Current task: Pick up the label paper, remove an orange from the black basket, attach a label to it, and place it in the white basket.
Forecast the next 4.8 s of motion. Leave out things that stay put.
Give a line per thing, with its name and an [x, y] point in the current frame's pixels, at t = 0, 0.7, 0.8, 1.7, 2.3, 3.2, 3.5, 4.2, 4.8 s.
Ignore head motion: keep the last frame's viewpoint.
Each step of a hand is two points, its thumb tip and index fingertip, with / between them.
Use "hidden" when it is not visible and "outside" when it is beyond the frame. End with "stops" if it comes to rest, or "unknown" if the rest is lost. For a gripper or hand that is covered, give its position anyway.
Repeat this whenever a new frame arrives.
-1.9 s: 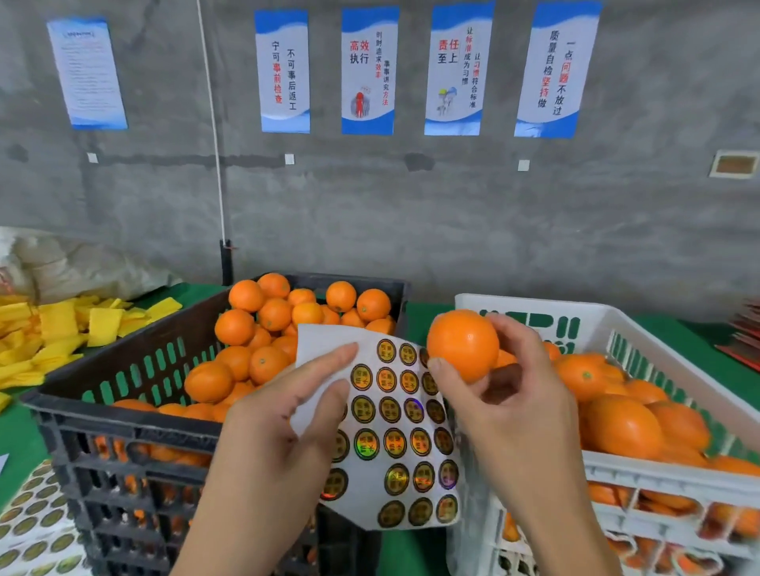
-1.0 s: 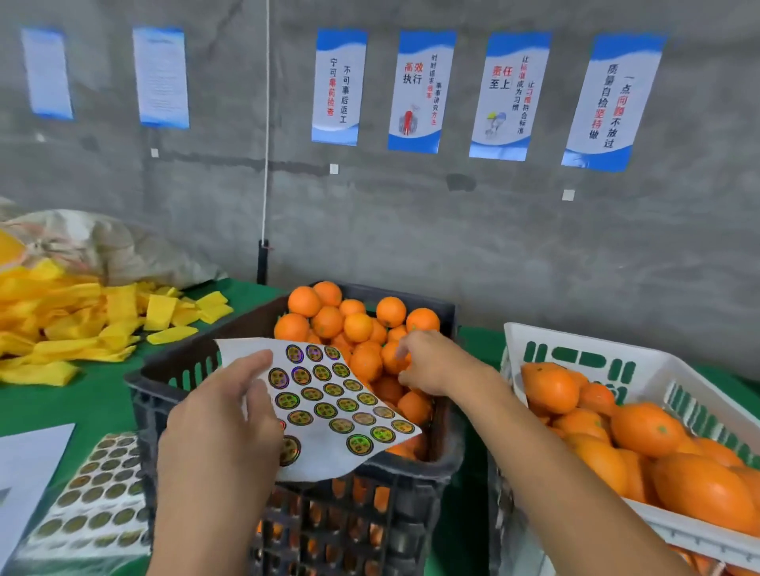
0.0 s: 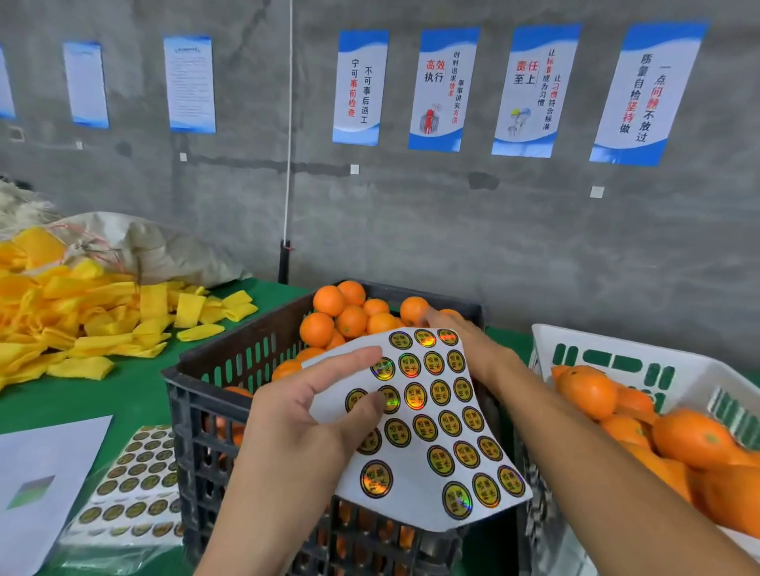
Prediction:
white sheet of round labels: [416, 425] [519, 475] [538, 494] [555, 497] [538, 466] [523, 462] [525, 439] [525, 440] [463, 440]
orange: hidden [605, 422] [624, 421] [665, 438] [626, 435] [572, 438] [580, 431] [674, 418] [648, 424]
left hand: [387, 402]/[388, 355] [516, 444]/[518, 420] [539, 448]/[528, 418] [537, 451]/[539, 438] [526, 410]/[526, 401] [544, 435]/[561, 409] [594, 504]/[568, 386] [527, 470]/[537, 375] [434, 401]/[418, 354]
right hand: [419, 334]/[427, 342] [653, 434]/[635, 373] [692, 439]/[664, 379] outside/[700, 385] [734, 473]/[656, 376] [618, 481]/[607, 376] [624, 479]/[617, 387] [660, 427]/[716, 391] [581, 406]/[566, 383]

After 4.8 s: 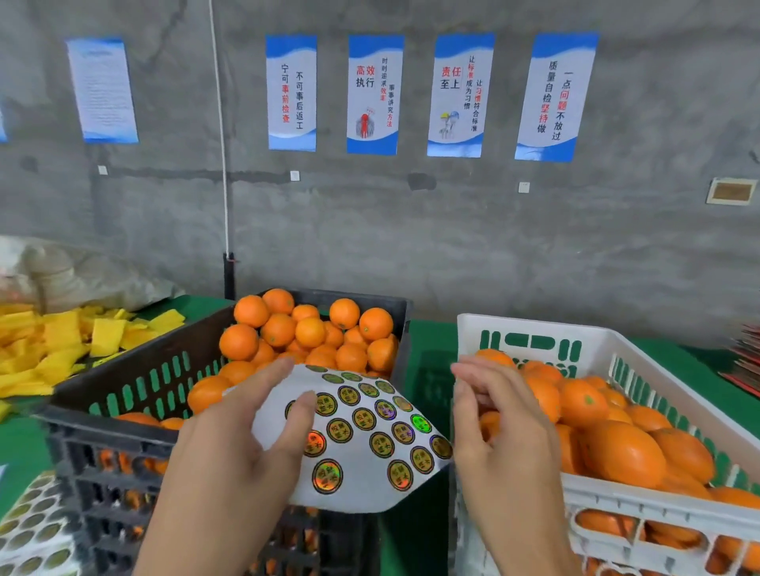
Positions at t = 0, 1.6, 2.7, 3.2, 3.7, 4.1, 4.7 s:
white sheet of round labels: [350, 433] [296, 412] hidden [430, 471] [433, 465] [435, 478] [402, 456]
orange: hidden [313, 292] hidden [508, 426] [513, 418] [514, 419] [494, 434]
left hand: [319, 399]/[307, 355] [260, 377]/[254, 345] unknown
right hand: [465, 386]/[452, 366] [297, 307]/[314, 269] unknown

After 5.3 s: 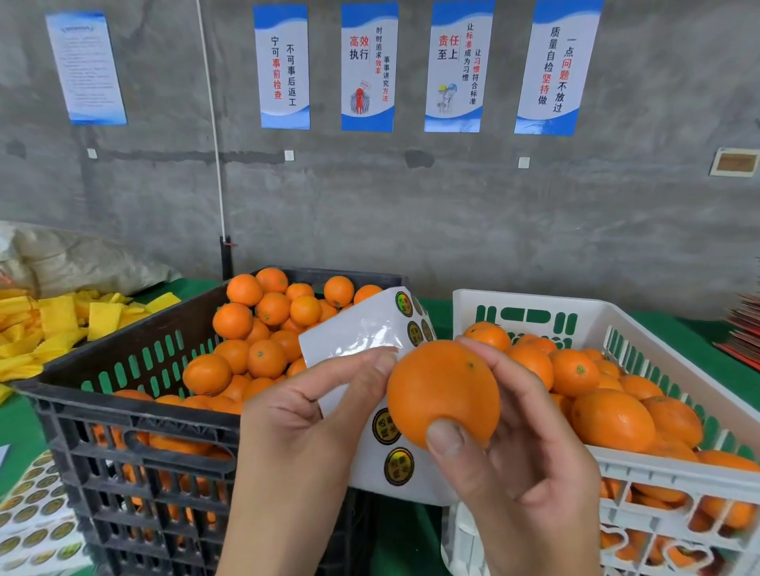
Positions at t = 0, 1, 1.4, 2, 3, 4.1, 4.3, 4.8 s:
white sheet of round labels: [378, 398] [386, 371] [376, 375] [337, 378] [371, 387] [164, 353] [191, 352] [241, 338]
orange: [443, 394] [449, 383] [563, 367] [579, 340] [559, 355] stops
left hand: [399, 366]/[414, 365] [471, 485]/[429, 346] [415, 415]/[390, 333] [328, 358]/[323, 326] [384, 378]/[378, 336] [177, 360]/[145, 305] [195, 355]/[168, 299] [253, 358]/[188, 285]
right hand: [433, 435]/[464, 336] [430, 434]/[475, 339] [541, 389]/[582, 338] [559, 390]/[558, 365] [516, 384]/[516, 368] [295, 430]/[278, 420] [304, 433]/[312, 431] [301, 356]/[327, 323]

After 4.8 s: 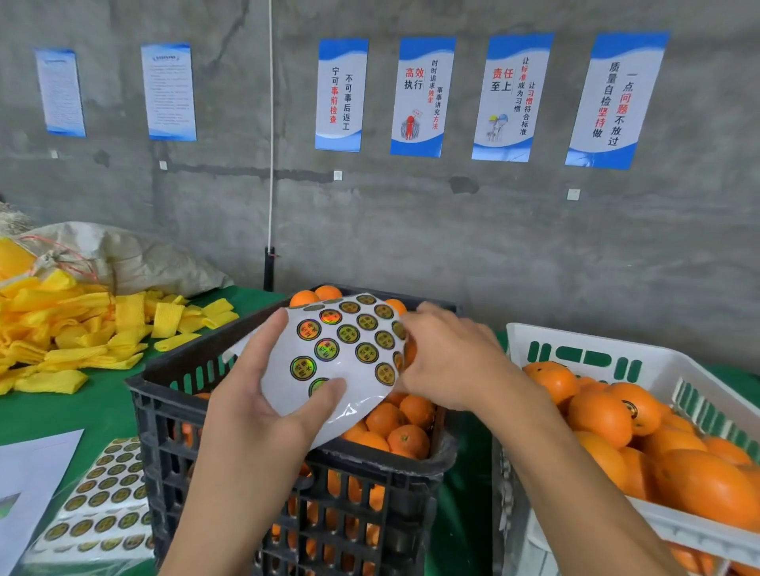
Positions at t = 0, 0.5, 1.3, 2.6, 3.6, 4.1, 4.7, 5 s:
white sheet of round labels: [332, 360] [448, 386] [505, 428] [480, 434] [493, 407] [514, 416] [349, 368] [297, 365]
orange: [407, 348] [556, 406] [584, 409] [506, 435] [533, 402] [674, 436] stops
left hand: [343, 381]/[288, 305] [430, 425]/[419, 363] [526, 475]/[510, 391] [481, 406]/[506, 409] [560, 491]/[511, 376] [542, 468]/[535, 384] [383, 410]/[336, 322] [311, 390]/[268, 315]
right hand: [376, 381]/[400, 350] [550, 424]/[588, 375] [645, 459]/[652, 385] [564, 490]/[543, 397] [560, 431]/[586, 385] [619, 432]/[639, 380] [406, 398]/[386, 387] [371, 423]/[350, 426]

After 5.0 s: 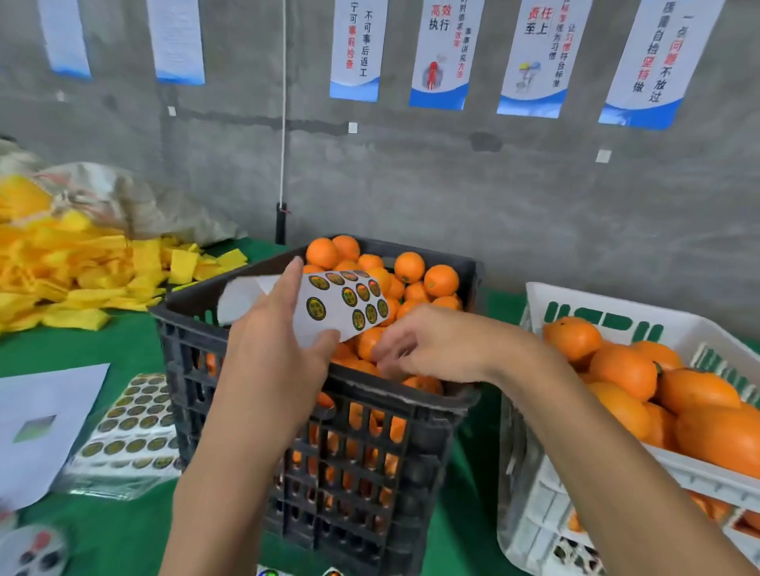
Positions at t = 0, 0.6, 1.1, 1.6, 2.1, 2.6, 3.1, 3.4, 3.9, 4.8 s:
white sheet of round labels: [321, 303] [313, 303] [421, 335] [461, 355] [507, 346] [514, 315] [512, 339] [525, 306] [509, 316] [345, 273]
orange: hidden hidden [546, 358] [612, 376] [614, 368] [596, 370] [591, 370] [666, 346] [733, 340] hidden
left hand: [335, 328]/[292, 251] [352, 303]/[353, 289] [470, 357]/[473, 308] [511, 356]/[528, 339] [542, 353]/[558, 346] [525, 374]/[525, 353] [581, 426]/[560, 335] [570, 388]/[547, 327] [542, 390]/[535, 324] [365, 315]/[369, 271]
right hand: [392, 364]/[371, 366] [377, 384]/[382, 375] [535, 403]/[552, 321] [605, 414]/[618, 341] [644, 407]/[603, 331] [620, 400]/[583, 330] [578, 403]/[599, 337] [628, 361]/[710, 309] [665, 341]/[655, 306] [378, 354]/[376, 342]

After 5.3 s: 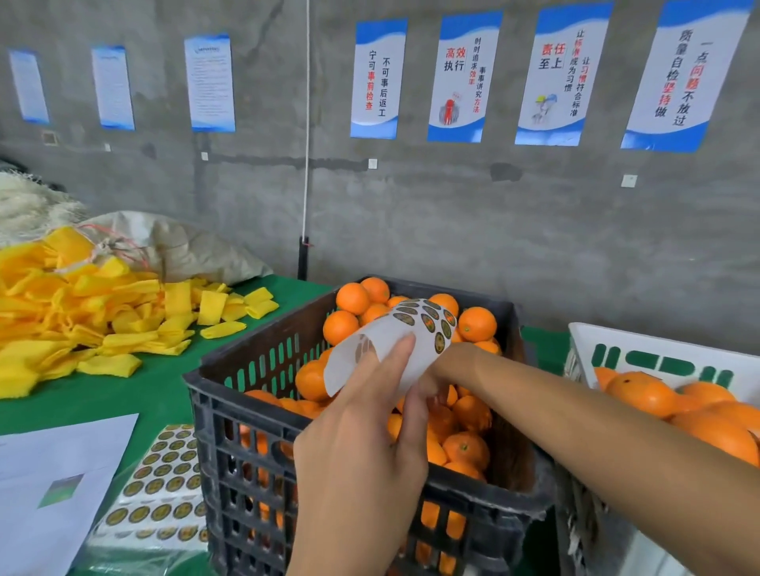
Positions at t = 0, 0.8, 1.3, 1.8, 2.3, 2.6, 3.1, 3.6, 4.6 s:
white sheet of round labels: [394, 342] outside outside outside outside outside outside [730, 526] [723, 495]
left hand: [430, 396]/[429, 338] outside [756, 513]/[699, 428] outside outside outside outside [709, 482]/[719, 482] outside
right hand: [432, 393]/[433, 392] outside outside outside outside outside outside outside outside

